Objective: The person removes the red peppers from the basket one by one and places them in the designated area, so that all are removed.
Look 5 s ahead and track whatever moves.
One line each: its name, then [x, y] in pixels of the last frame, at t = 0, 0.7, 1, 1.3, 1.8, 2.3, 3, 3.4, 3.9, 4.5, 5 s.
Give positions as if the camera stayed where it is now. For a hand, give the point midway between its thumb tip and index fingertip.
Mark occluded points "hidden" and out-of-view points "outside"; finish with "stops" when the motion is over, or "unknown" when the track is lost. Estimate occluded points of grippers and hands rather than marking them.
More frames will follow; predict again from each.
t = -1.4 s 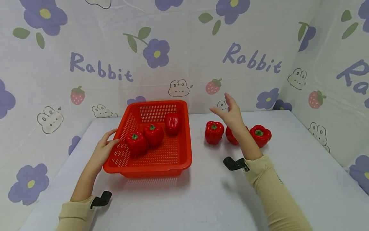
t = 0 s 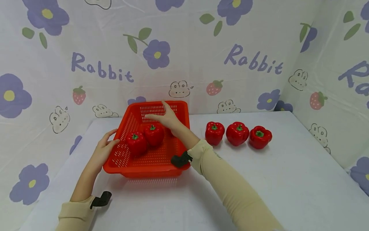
red bell pepper: [154, 135] [154, 135] [154, 135] [154, 135] [152, 133] [152, 129] [155, 121] [165, 120] [190, 117] [209, 131] [212, 147]
right hand: [161, 109] [159, 122] [160, 125] [160, 126] [158, 128] [156, 125] [159, 119] [167, 118] [190, 115] [209, 128] [211, 142]

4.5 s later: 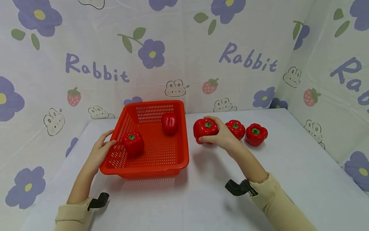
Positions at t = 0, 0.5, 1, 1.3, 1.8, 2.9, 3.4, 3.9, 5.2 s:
red bell pepper: [205, 130] [209, 146] [212, 148] stops
right hand: [205, 127] [208, 141] [211, 141] [211, 140] [211, 139] [210, 131] [210, 114] [208, 114] [207, 122]

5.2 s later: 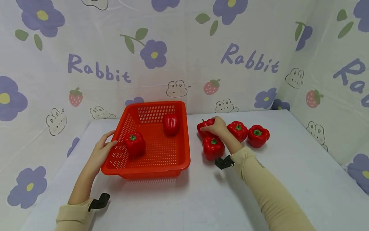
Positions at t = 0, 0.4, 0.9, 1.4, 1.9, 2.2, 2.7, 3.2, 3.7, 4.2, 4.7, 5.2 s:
red bell pepper: [206, 128] [205, 126] [205, 126] [207, 127] [194, 125] [198, 125] [199, 128] [201, 126] [203, 127] stops
right hand: [209, 123] [208, 121] [210, 122] [211, 122] [207, 122] [198, 120] [200, 123] [202, 120] [205, 120] [207, 119] [207, 119] [207, 115]

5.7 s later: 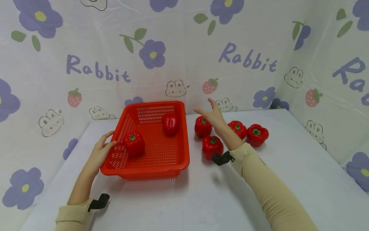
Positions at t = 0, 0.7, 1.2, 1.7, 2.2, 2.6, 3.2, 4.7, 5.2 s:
red bell pepper: [134, 144] [134, 144] [134, 144] [134, 144] [134, 144] [134, 144] [134, 144] [133, 132] [138, 123]
right hand: [204, 104] [176, 98] [163, 103] [157, 107] [149, 113] [142, 121] [139, 128] [139, 127] [143, 118]

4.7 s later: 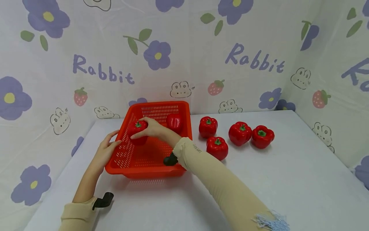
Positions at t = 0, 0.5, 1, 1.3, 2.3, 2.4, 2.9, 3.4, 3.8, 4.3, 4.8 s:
red bell pepper: [138, 133] [143, 124] [154, 115] [165, 112] [208, 118] [213, 119] [235, 129] [241, 139] [239, 150] stops
right hand: [144, 127] [148, 119] [159, 111] [168, 108] [208, 113] [213, 114] [233, 122] [239, 131] [237, 142] stops

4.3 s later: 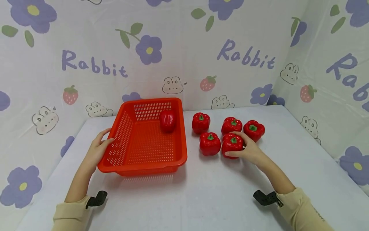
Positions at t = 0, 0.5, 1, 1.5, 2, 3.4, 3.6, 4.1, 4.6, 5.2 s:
right hand: [228, 139] [228, 138] [228, 135] [228, 130] [219, 111] [171, 94] [167, 96] [167, 103] [168, 107] [165, 114]

